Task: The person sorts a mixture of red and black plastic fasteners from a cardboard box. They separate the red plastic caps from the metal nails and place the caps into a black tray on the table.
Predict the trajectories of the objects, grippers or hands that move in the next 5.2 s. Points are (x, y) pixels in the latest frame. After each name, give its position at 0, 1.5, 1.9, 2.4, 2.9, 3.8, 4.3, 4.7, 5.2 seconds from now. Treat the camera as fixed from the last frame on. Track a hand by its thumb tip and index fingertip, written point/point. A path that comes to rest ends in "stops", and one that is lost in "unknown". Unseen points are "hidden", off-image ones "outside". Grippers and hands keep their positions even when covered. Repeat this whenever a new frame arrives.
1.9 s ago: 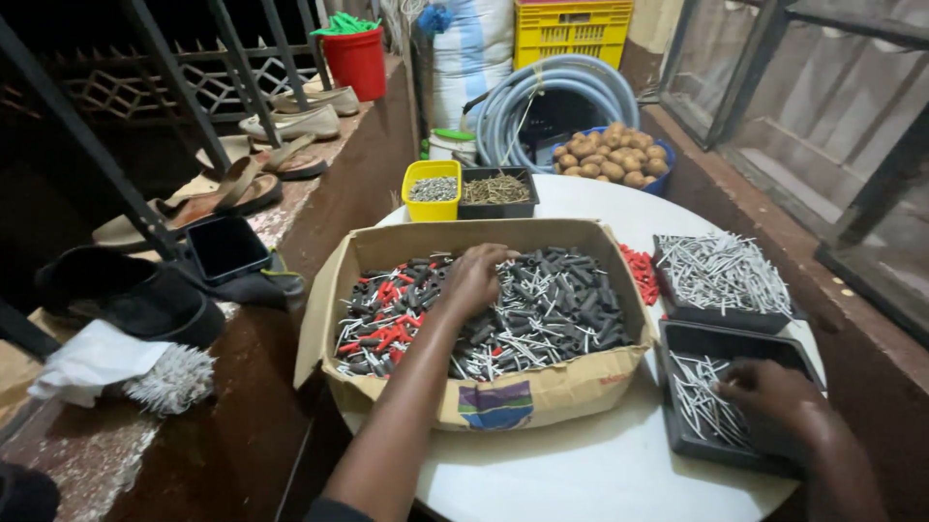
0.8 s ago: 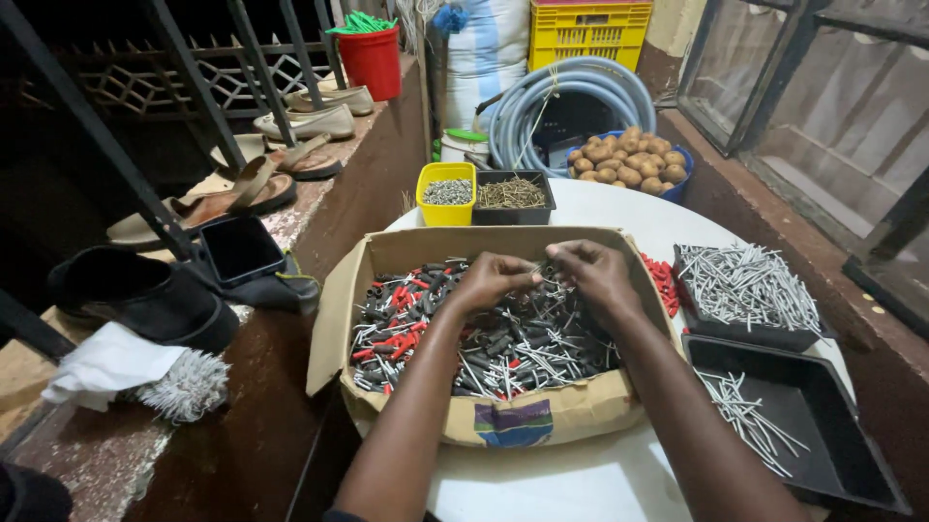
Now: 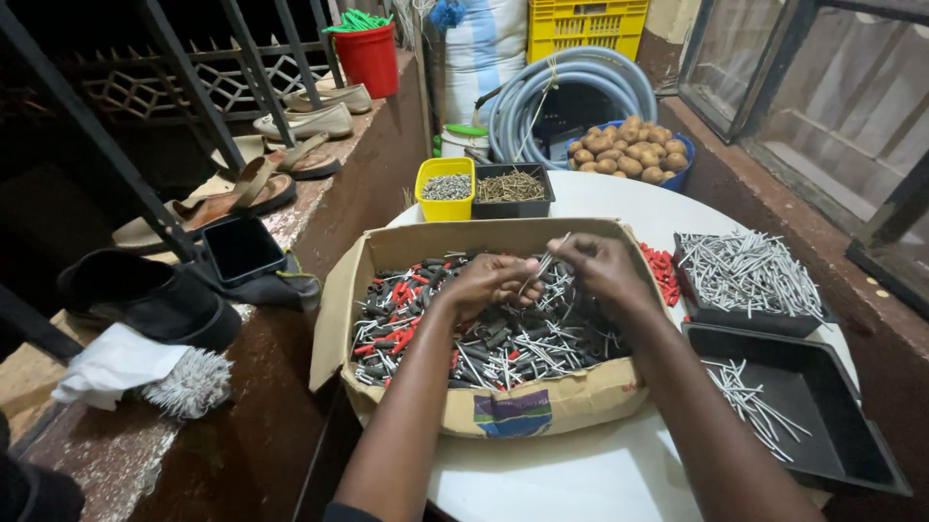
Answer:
left hand: (534, 264)/(542, 271) (473, 234)/(475, 235) (406, 285)/(408, 278) (412, 300)/(400, 295) (403, 249)/(404, 264) (410, 260)/(408, 265) (415, 234)/(422, 234) (416, 230)/(428, 247) (439, 245)/(424, 263)
right hand: (552, 246)/(557, 259) (519, 268)/(517, 260) (455, 281)/(451, 277) (415, 288)/(428, 277) (414, 280)/(428, 274) (430, 277)/(438, 269) (439, 269)/(444, 272) (435, 251)/(437, 250) (448, 266)/(460, 261)

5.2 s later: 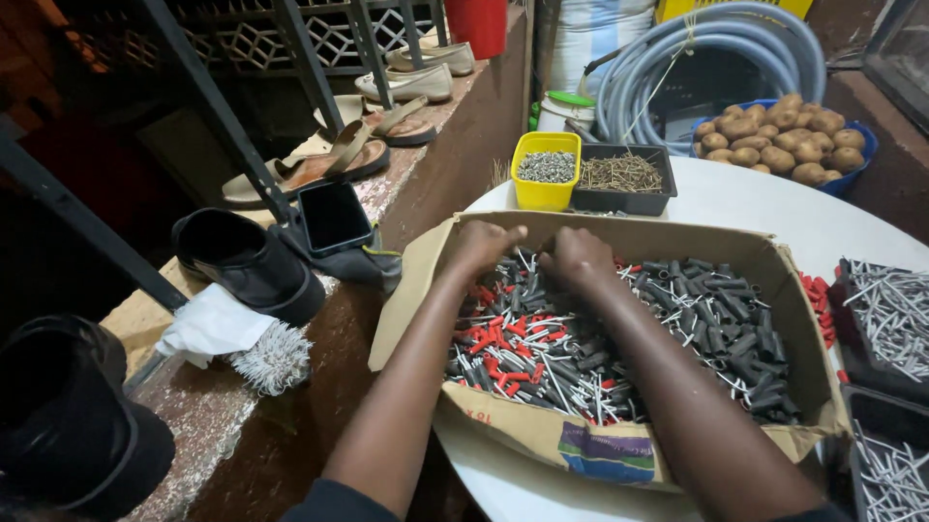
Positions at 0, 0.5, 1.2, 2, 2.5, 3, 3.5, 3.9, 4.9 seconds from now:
small bunch of silver nails: hidden (539, 266) (546, 246) (546, 229) (543, 214) (567, 200) (620, 193) outside hidden
left hand: (531, 237)/(511, 254) (539, 281)/(533, 280) (551, 243)/(539, 248) (559, 215)/(544, 239) (546, 202)/(548, 224) (567, 227)/(554, 246) (567, 285)/(550, 288) (543, 232)/(542, 251) (530, 225)/(525, 250)
right hand: (535, 259)/(550, 255) (540, 261)/(545, 264) (532, 221)/(547, 244) (546, 194)/(560, 221) (561, 175)/(546, 190) (556, 179)/(560, 211) (630, 157)/(625, 185) (897, 374)/(920, 404) (621, 262)/(636, 262)

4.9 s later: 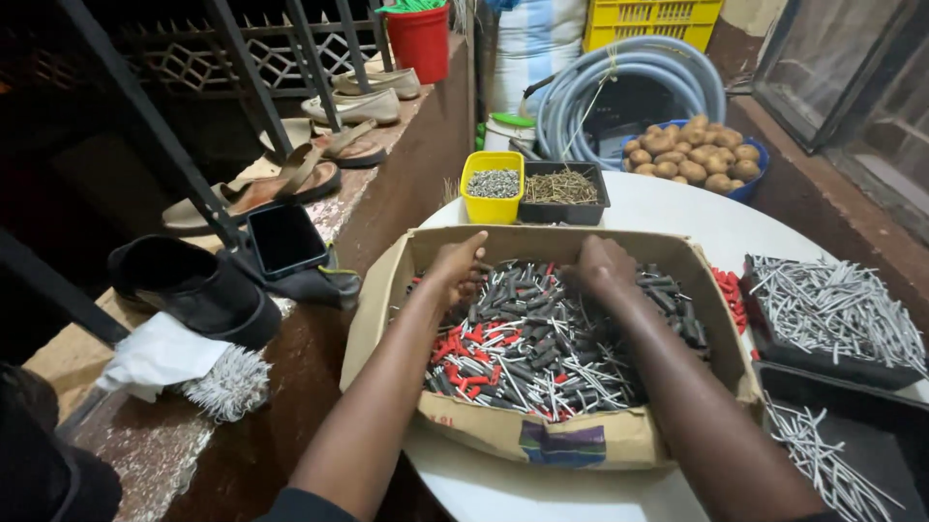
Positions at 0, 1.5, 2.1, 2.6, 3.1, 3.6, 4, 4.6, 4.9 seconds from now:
handful of red plastic caps: hidden hidden hidden hidden (510, 272) (507, 255) stops
left hand: (485, 234)/(481, 258) (519, 263)/(517, 263) (512, 273)/(497, 256) (510, 222)/(508, 247) (516, 229)/(522, 260) (521, 231)/(527, 239) (532, 254)/(532, 259) (524, 280)/(512, 266) (533, 267)/(523, 274)
right hand: (569, 265)/(583, 264) (548, 274)/(550, 278) (530, 294)/(531, 285) (520, 290)/(522, 283) (535, 239)/(539, 242) (561, 233)/(561, 231) (550, 278)/(567, 273) (545, 275)/(561, 278) (541, 270)/(553, 269)

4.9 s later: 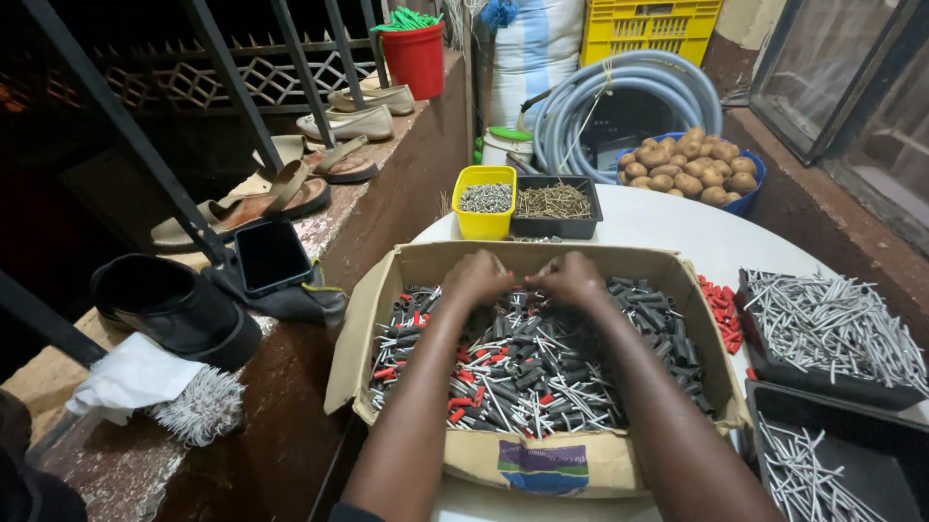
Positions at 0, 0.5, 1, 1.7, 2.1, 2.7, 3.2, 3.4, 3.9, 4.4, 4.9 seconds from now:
handful of red plastic caps: (491, 265) (488, 266) hidden hidden (515, 289) (435, 301) (436, 295) (436, 292) (436, 286) (419, 309) (438, 314)
left hand: (517, 282)/(507, 288) (496, 234)/(503, 254) (524, 260)/(523, 260) (521, 272)/(517, 272) (520, 255)/(534, 280) (460, 306)/(457, 318) (466, 364)/(457, 347) (466, 362)/(457, 348) (439, 258)/(445, 277) (421, 280)/(438, 284) (435, 284)/(456, 288)
right hand: (524, 285)/(538, 283) (551, 225)/(540, 229) (524, 272)/(526, 276) (527, 306)/(533, 298) (523, 242)/(507, 249) (499, 369)/(504, 357) (489, 293)/(486, 294) (493, 303)/(488, 295) (462, 349)/(467, 342) (459, 354)/(460, 345) (443, 265)/(435, 266)

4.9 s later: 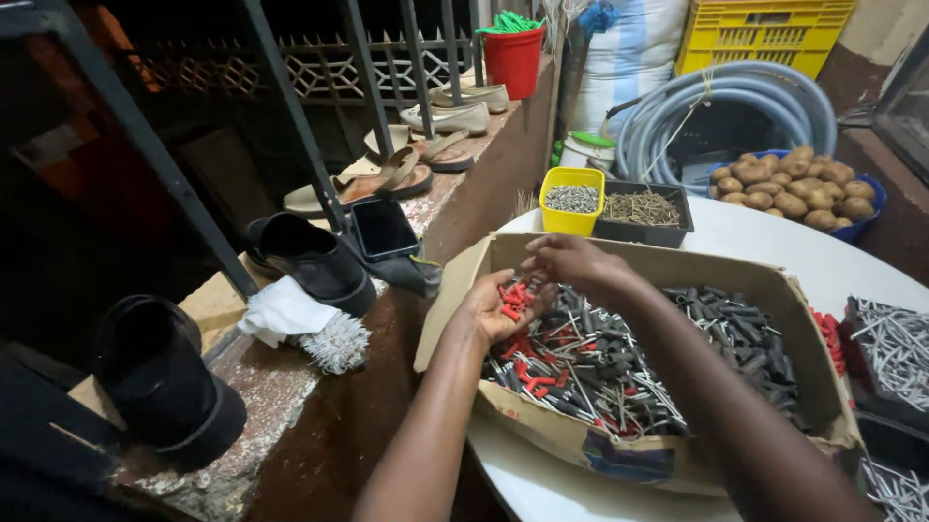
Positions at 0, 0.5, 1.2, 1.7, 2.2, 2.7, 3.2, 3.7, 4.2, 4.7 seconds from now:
handful of red plastic caps: (515, 300) (501, 287) (499, 286) (509, 299) (502, 285) (500, 281) (557, 289) (712, 286) (828, 283) (769, 284)
left hand: (516, 271)/(535, 277) (508, 259)/(517, 269) (509, 256)/(517, 267) (515, 270)/(530, 276) (510, 258)/(522, 263) (508, 252)/(519, 259) (537, 237)/(570, 246) (783, 216)/(783, 232) (792, 311)/(764, 313) (795, 310)/(764, 320)
right hand: (533, 252)/(523, 253) (527, 340)/(522, 332) (534, 368)/(522, 352) (549, 286)/(551, 270) (518, 345)/(524, 344) (519, 357)/(517, 351) (574, 257)/(553, 258) (727, 265)/(708, 262) (798, 270)/(782, 276) (735, 288)/(735, 295)

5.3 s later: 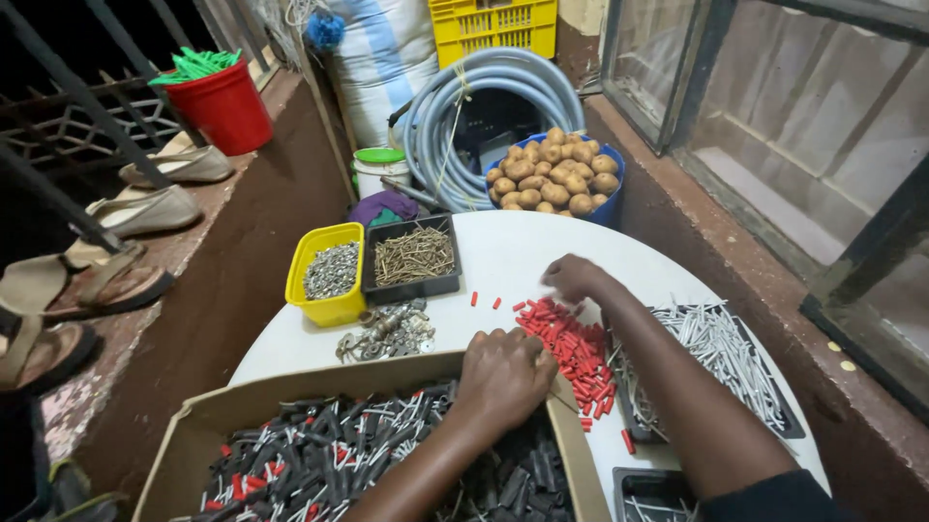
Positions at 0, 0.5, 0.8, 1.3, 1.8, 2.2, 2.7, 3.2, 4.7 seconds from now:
red plastic cap: hidden hidden hidden hidden hidden (331, 514) (346, 441) hidden hidden
left hand: (547, 351)/(534, 364) (563, 355)/(545, 358) (484, 332)/(485, 314) (315, 407)/(317, 399) (307, 440)/(303, 433) outside (294, 503)/(290, 489) (263, 471)/(268, 461) (278, 422)/(274, 420)
right hand: (544, 281)/(543, 284) (565, 289)/(564, 285) (554, 247)/(553, 235) (357, 409)/(366, 391) (325, 489)/(332, 470) outside/(350, 505) (318, 408)/(317, 433) (326, 514)/(332, 497) (325, 387)/(336, 401)

